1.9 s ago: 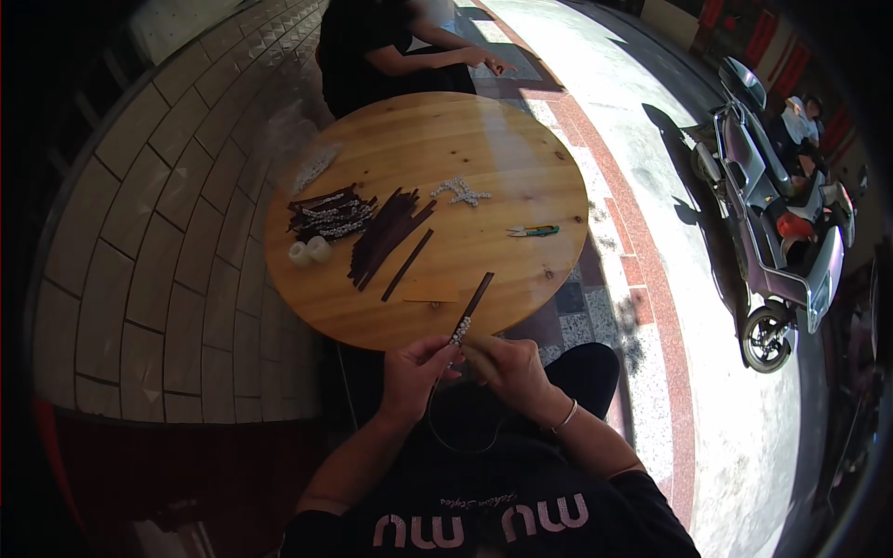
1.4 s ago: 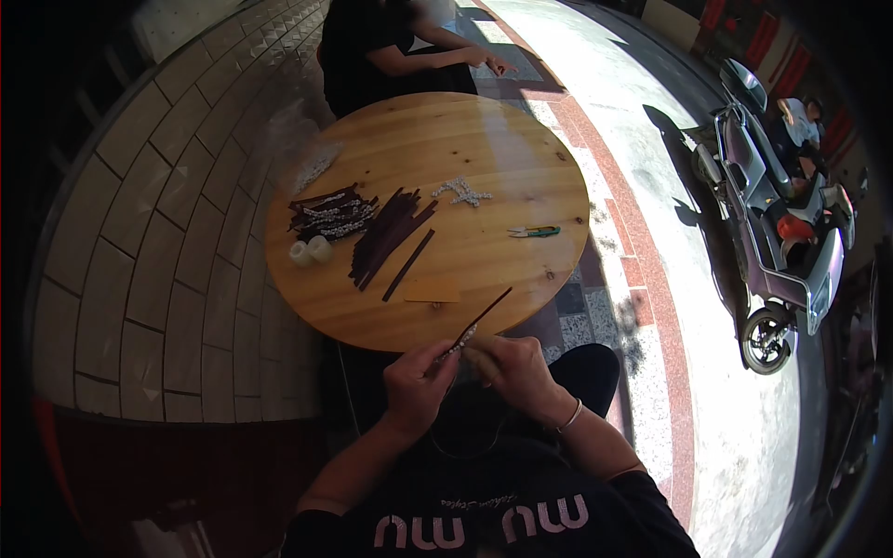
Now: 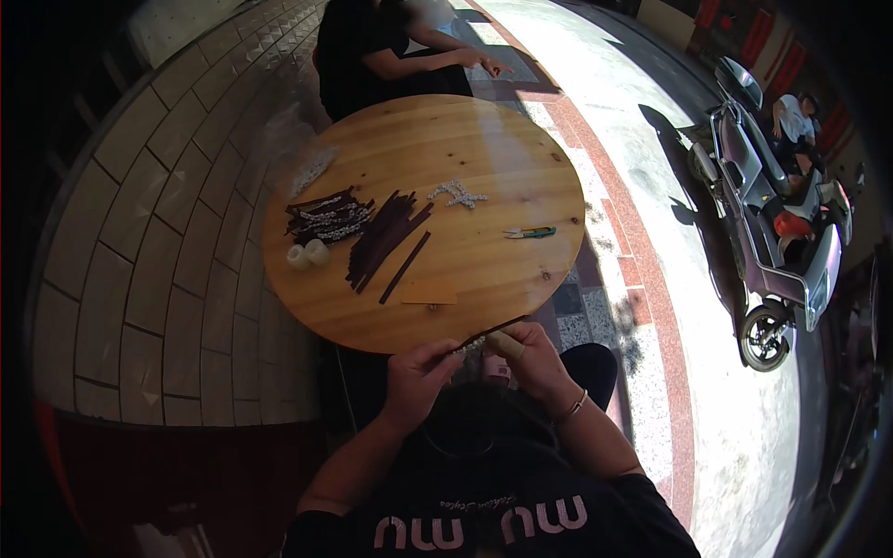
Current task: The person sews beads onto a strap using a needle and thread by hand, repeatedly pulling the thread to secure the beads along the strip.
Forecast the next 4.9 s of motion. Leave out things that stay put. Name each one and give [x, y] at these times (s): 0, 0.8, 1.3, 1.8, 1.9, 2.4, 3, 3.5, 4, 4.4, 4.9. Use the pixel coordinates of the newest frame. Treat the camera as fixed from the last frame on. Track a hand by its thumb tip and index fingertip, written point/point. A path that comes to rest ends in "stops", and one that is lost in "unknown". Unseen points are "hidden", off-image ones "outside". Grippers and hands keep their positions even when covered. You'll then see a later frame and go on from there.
dark strap with white bead trim: [473, 342] [485, 364] [489, 381] [463, 336] [455, 331] [431, 317] [452, 334] [475, 375] [406, 332] [399, 340] [426, 331]
sewing needle with thread: [484, 339] [481, 346] [505, 307] [663, 281] [674, 287] [682, 307] [465, 357] [495, 352] [672, 315] [661, 334] [611, 309]
left hand: [456, 355]/[458, 346] [468, 372]/[474, 367] [473, 384]/[478, 378] [447, 357]/[457, 356] [443, 353]/[453, 352] [421, 342]/[431, 336] [450, 354]/[455, 344] [444, 378]/[455, 361] [404, 356]/[416, 344] [405, 370]/[407, 352] [421, 360]/[419, 339]
right hand: [489, 339]/[480, 341] [495, 346]/[485, 348] [529, 309]/[519, 308] [678, 285]/[674, 289] [688, 293]/[684, 299] [694, 312]/[690, 316] [471, 375]/[477, 363] [518, 353]/[514, 346] [676, 319]/[671, 311] [666, 335]/[662, 330] [618, 313]/[615, 305]

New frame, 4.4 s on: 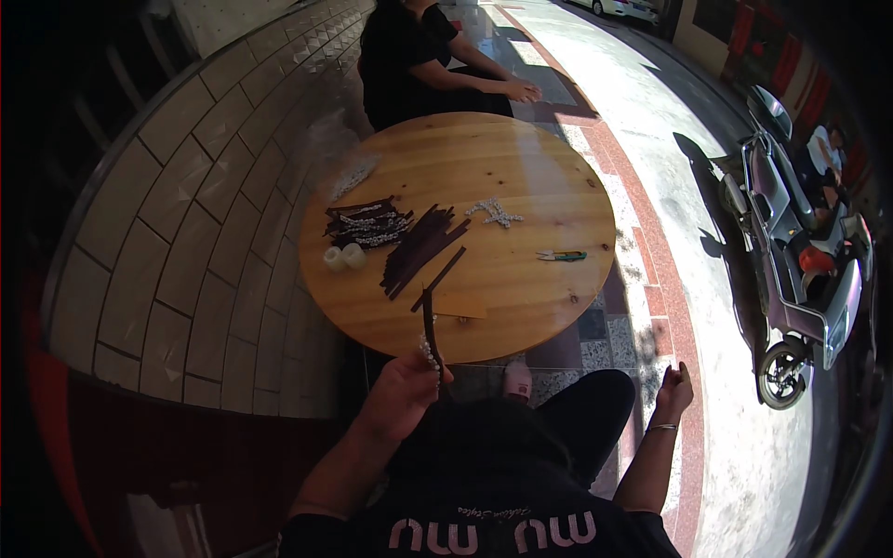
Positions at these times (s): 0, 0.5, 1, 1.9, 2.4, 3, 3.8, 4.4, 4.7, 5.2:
dark strap with white bead trim: [431, 346] [457, 340] [452, 347] [459, 367] [459, 376] [466, 376] [469, 379] [458, 380] [463, 377] [465, 379]
sewing needle with thread: [679, 364] [633, 334] [551, 353] [469, 363] [469, 371] [473, 373] [476, 376] [482, 372] [473, 373] [474, 375]
left hand: [434, 374]/[437, 357] [450, 367]/[449, 347] [453, 364]/[454, 354] [451, 374]/[452, 366] [453, 381]/[453, 374] [456, 386]/[457, 376] stops
right hand: [685, 365]/[681, 360] [639, 339]/[637, 332] [559, 359]/[556, 347] [483, 369]/[474, 355] [481, 375]/[472, 361] [487, 380]/[476, 366] [488, 385]/[483, 372] [494, 380]/[487, 367] [489, 380]/[482, 367] [483, 384]/[476, 373]

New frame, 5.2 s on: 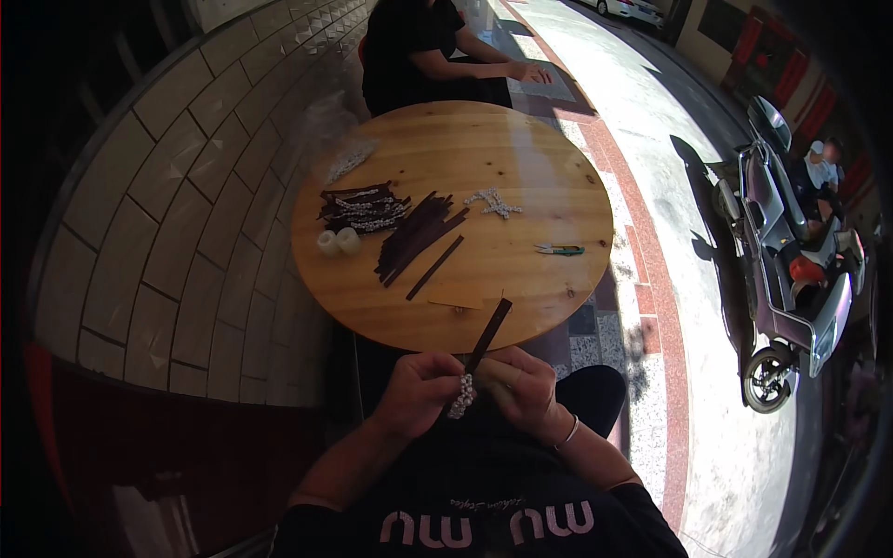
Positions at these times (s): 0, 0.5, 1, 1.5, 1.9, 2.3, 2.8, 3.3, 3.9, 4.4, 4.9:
dark strap with white bead trim: [469, 371] [469, 378] [461, 370] [476, 359] [443, 355] [440, 360] [455, 358] [459, 338] [476, 344] [488, 359] [481, 348]
sewing needle with thread: [477, 367] [476, 375] [478, 364] [463, 370] [776, 341] [863, 326] [855, 299] [841, 280] [816, 196] [763, 125] [821, 195]
left hand: [458, 383]/[460, 372] [457, 387]/[458, 377] [453, 378]/[453, 370] [462, 381]/[460, 372] [437, 364]/[437, 358] [433, 360]/[430, 352] [446, 364]/[453, 354] [447, 354]/[457, 350] [460, 361]/[467, 345] [469, 374]/[477, 369] [464, 358]/[472, 353]
right hand: [486, 377]/[480, 365] [485, 382]/[480, 370] [492, 374]/[490, 358] [478, 386]/[472, 370] [780, 370]/[769, 353] [860, 342]/[869, 331] [863, 328]/[867, 304] [852, 315]/[853, 287] [832, 219]/[827, 198] [783, 133]/[774, 120] [838, 209]/[838, 192]

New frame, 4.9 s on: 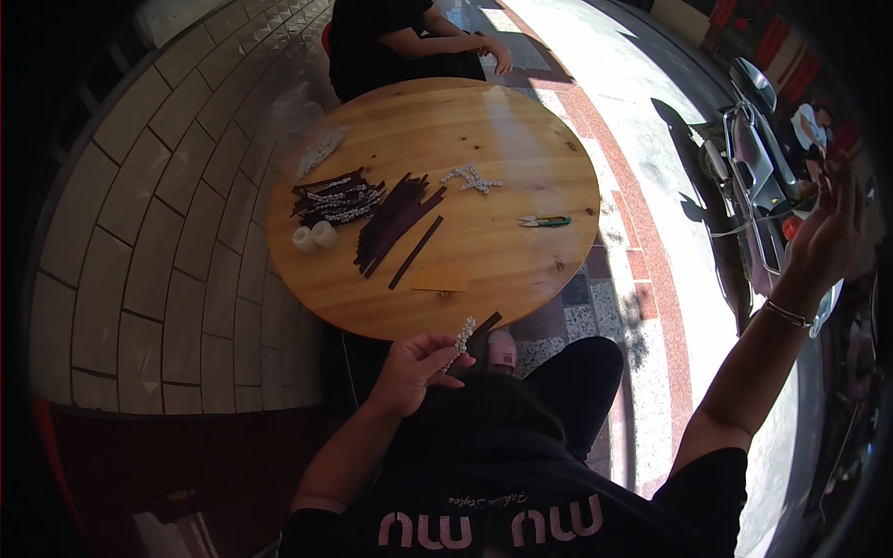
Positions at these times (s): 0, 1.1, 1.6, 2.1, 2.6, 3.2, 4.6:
dark strap with white bead trim: [467, 336] [481, 325] [481, 328] [479, 321] [478, 322] [454, 318] [444, 306]
sewing needle with thread: [823, 159] [488, 339] [483, 341] [476, 340] [471, 343] [858, 287] [448, 330]
left hand: [451, 348]/[458, 342] [465, 340]/[472, 335] [467, 344]/[472, 338] [469, 346]/[471, 339] [466, 350]/[466, 341] [445, 336]/[447, 331] [437, 326]/[437, 317]
right hand: [843, 175]/[841, 157] [502, 347]/[497, 332] [492, 350]/[489, 331] [491, 344]/[483, 326] [481, 351]/[479, 336] [854, 316]/[852, 281] [458, 342]/[454, 326]

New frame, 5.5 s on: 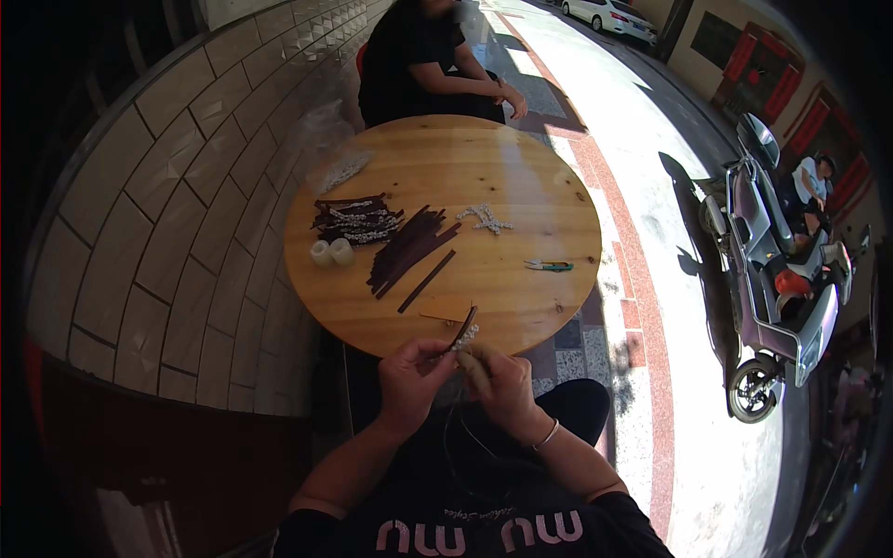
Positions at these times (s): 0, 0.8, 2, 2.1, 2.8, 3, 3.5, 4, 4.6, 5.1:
dark strap with white bead trim: [462, 338] [458, 349] [462, 347] [462, 348] [460, 348] [459, 355] [458, 348] [465, 350] [488, 382] [477, 378]
sewing needle with thread: [459, 353] [464, 357] [463, 361] [464, 362] [460, 364] [464, 368] [462, 366] [464, 364] [501, 373] [624, 274]
right hand: [465, 360]/[464, 353] [469, 368]/[466, 362] [468, 368]/[471, 365] [468, 368]/[471, 365] [467, 372]/[468, 370] [471, 375]/[471, 372] [469, 373]/[472, 373] [478, 366]/[480, 367] [499, 373]/[486, 372] [636, 272]/[630, 266]

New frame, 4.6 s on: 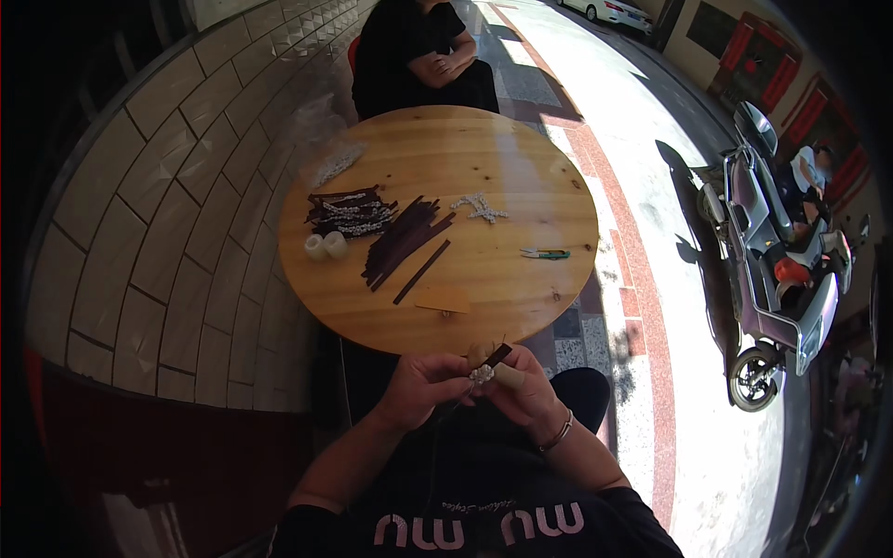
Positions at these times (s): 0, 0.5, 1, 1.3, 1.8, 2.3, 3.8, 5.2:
dark strap with white bead trim: [483, 372] [472, 368] [470, 363] [470, 358] [473, 346] [468, 363] [470, 390] [462, 393]
sewing needle with thread: [495, 363] [621, 260] [705, 261] [707, 275] [562, 329] [472, 371] [480, 378] [475, 380]
left hand: [466, 381]/[472, 370] [458, 386]/[466, 380] [451, 378]/[460, 374] [454, 375]/[463, 370] [459, 364]/[458, 344] [457, 369]/[462, 353] [458, 392]/[460, 385] [459, 391]/[462, 374]
right hand: [494, 363]/[480, 362] [633, 258]/[627, 253] [717, 258]/[713, 261] [720, 276]/[716, 277] [573, 334]/[566, 327] [487, 390]/[481, 378] [492, 394]/[485, 373] [484, 394]/[479, 375]

